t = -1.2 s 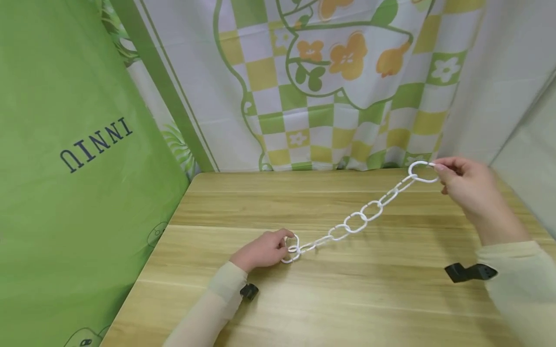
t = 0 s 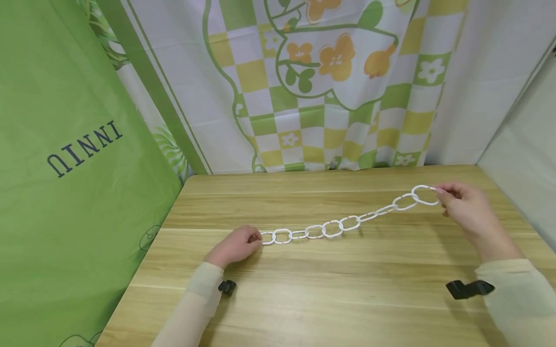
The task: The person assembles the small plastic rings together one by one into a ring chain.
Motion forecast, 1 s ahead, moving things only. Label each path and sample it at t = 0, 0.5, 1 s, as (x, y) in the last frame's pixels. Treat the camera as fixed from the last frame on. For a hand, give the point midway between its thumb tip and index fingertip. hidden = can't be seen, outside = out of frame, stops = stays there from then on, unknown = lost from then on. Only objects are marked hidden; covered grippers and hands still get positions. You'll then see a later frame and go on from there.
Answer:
white plastic ring chain: (344, 226) (336, 229) (333, 231)
left hand: (266, 240) (257, 237) (254, 235)
right hand: (435, 190) (425, 209) (416, 225)

